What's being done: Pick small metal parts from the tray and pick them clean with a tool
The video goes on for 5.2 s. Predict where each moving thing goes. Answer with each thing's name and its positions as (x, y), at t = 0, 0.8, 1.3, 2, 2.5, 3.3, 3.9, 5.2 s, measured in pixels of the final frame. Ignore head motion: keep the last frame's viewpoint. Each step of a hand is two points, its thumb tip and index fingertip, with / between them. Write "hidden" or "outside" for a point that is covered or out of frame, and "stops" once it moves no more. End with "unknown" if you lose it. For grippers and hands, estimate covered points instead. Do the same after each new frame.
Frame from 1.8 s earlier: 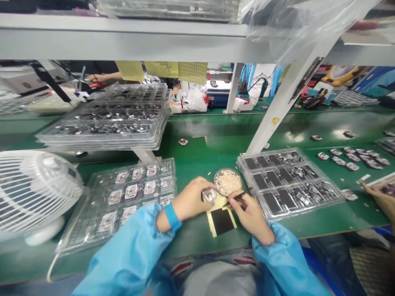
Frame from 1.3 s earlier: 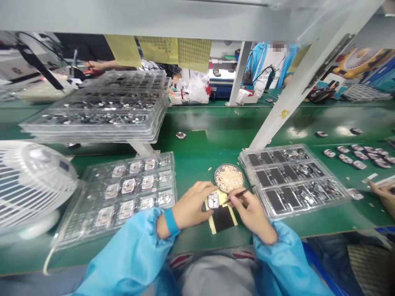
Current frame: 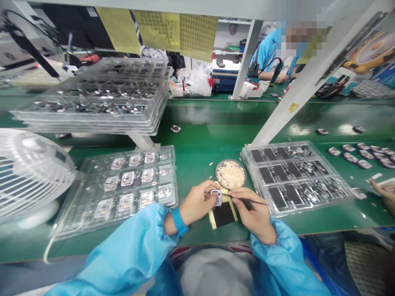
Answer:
black tweezers: (248, 200) (253, 208) (252, 202) (243, 196) (261, 197) (315, 190) (331, 187) (240, 185)
purple watch case: (216, 197) (220, 201) (217, 195) (217, 196) (214, 193) (212, 203) (215, 208) (212, 194)
small display module: hidden hidden hidden hidden hidden hidden (314, 185) (226, 191)
left hand: (218, 196)/(220, 191) (224, 201)/(227, 192) (219, 194)/(223, 187) (215, 197)/(226, 189) (216, 196)/(218, 177) (222, 201)/(219, 199) (228, 210)/(224, 210) (217, 186)/(217, 187)
right hand: (235, 199)/(232, 198) (232, 203)/(231, 201) (238, 202)/(236, 201) (234, 198)/(231, 198) (257, 197)/(251, 207) (308, 193)/(309, 185) (307, 184)/(312, 188) (231, 191)/(233, 198)

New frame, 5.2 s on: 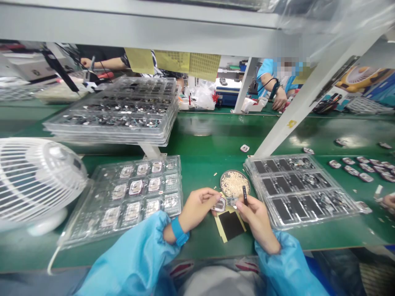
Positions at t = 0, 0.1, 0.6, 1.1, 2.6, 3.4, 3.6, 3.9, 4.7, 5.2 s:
black tweezers: (245, 196) (245, 196) (237, 198) (240, 198) (242, 199) (241, 207) (238, 207) (244, 186) (259, 200) (250, 204)
purple watch case: (218, 204) (219, 203) (224, 200) (225, 200) (229, 203) (227, 203) (227, 203) (215, 176) (202, 150) (202, 150)
purple watch case: hidden hidden hidden hidden hidden hidden hidden hidden (225, 167) (217, 202)
small display module: (232, 201) (231, 202) (224, 201) (224, 201) hidden hidden hidden hidden hidden hidden
left hand: (224, 196)/(223, 197) (221, 192)/(225, 197) (225, 207)/(227, 193) (226, 206)/(226, 192) (227, 207)/(231, 201) (223, 205)/(230, 199) (222, 207)/(230, 201) (211, 174)/(215, 170) (231, 171)/(228, 165) (224, 196)/(223, 196)
right hand: (237, 202)/(239, 208) (235, 203)/(237, 209) (229, 203)/(229, 210) (229, 201)/(232, 205) (228, 201)/(232, 207) (233, 206)/(230, 202) (232, 207)/(227, 204) (243, 189)/(237, 187) (248, 200)/(244, 205) (238, 208)/(238, 211)

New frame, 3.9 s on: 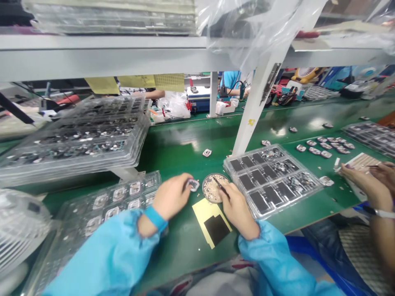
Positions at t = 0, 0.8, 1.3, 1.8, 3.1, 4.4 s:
black tweezers: (222, 188) (237, 199) (229, 204) (221, 206) (226, 208) (221, 211)
purple watch case: (193, 185) (164, 166) stops
purple watch case: hidden (202, 174) (199, 211) (202, 217) stops
left hand: (190, 184)/(194, 178) (207, 177)/(206, 171) (204, 204)/(204, 203) (203, 214)/(206, 211) stops
right hand: (221, 192)/(216, 191) (227, 202)/(225, 207) (218, 212)/(220, 215) (214, 210)/(216, 208) (212, 211)/(212, 210) (210, 218)/(210, 215)

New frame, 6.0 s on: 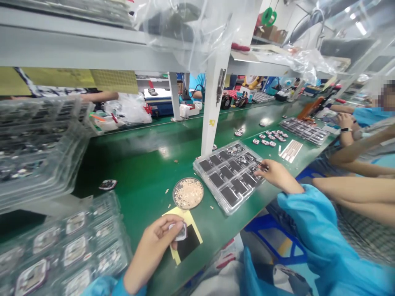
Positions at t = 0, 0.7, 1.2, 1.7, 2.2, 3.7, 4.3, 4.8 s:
black tweezers: (264, 167) (203, 210) (197, 213) (196, 211) (197, 210) (191, 208) (190, 208) (187, 216)
purple watch case: (178, 230) (182, 223) (183, 218) (184, 218) (184, 218) (180, 216) (180, 217) (175, 220)
small display module: (257, 172) (187, 221) (182, 219) (182, 218) (182, 218) hidden hidden hidden
left hand: (184, 221)/(184, 223) (175, 219)/(182, 214) (182, 229)/(183, 209) (185, 228)/(183, 209) (183, 224)/(183, 208) (179, 222)/(182, 210) (177, 223)/(179, 213) (174, 224)/(179, 214)
right hand: (256, 172)/(261, 170) (190, 220)/(196, 220) (185, 220)/(193, 228) (185, 218)/(195, 226) (185, 217)/(193, 224) (177, 218)/(183, 218) (178, 218)/(183, 216) (181, 220)/(178, 220)

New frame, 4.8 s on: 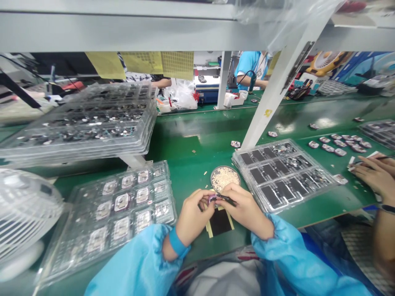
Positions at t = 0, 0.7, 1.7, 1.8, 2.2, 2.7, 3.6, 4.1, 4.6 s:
black tweezers: (225, 199) (233, 185) (238, 189) (243, 195) (248, 195) (233, 196) (236, 201) stops
purple watch case: (212, 199) (182, 153) (159, 160) stops
purple watch case: hidden hidden (119, 206) (121, 204) (121, 204) (207, 203) (210, 206) stops
left hand: (212, 202)/(217, 195) (186, 151)/(188, 148) (113, 208)/(115, 201) (117, 207)/(117, 200) (122, 203)/(121, 196) (211, 199)/(210, 196) (210, 203)/(213, 198) (210, 202)/(213, 196) (211, 198)/(214, 192)
right hand: (219, 201)/(217, 200) (230, 185)/(228, 185) (232, 195)/(231, 192) (235, 199)/(232, 196) (238, 200)/(234, 204) (225, 202)/(223, 201) stops

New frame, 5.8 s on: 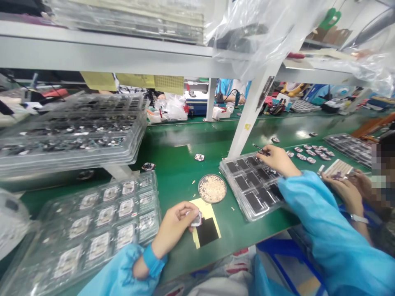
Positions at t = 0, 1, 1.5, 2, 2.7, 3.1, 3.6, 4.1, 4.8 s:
black tweezers: (264, 152) (213, 202) (217, 200) (213, 200) (208, 210) (216, 195) (224, 197) (222, 200) (228, 202)
purple watch case: (194, 219) (195, 205) (196, 206) (197, 208) (191, 209) (192, 204) (160, 158) stops
purple watch case: (199, 157) (199, 157) (199, 157) (199, 157) (199, 157) (199, 157) (185, 159) (217, 190) (212, 184)
small display module: (258, 155) (200, 207) (200, 208) hidden hidden hidden hidden hidden hidden
left hand: (200, 210)/(199, 213) (199, 216)/(199, 197) (200, 214)/(200, 200) (202, 214)/(205, 206) (195, 214)/(202, 205) (191, 204)/(195, 194) (190, 160)/(181, 157) (192, 179)/(192, 176) (218, 191)/(215, 182)
right hand: (257, 156)/(260, 155) (203, 207)/(207, 218) (202, 208)/(207, 207) (199, 210)/(205, 212) (203, 211)/(198, 209) (211, 198)/(208, 199) (219, 204)/(223, 215) (213, 206)/(213, 207) (219, 206)/(219, 209)

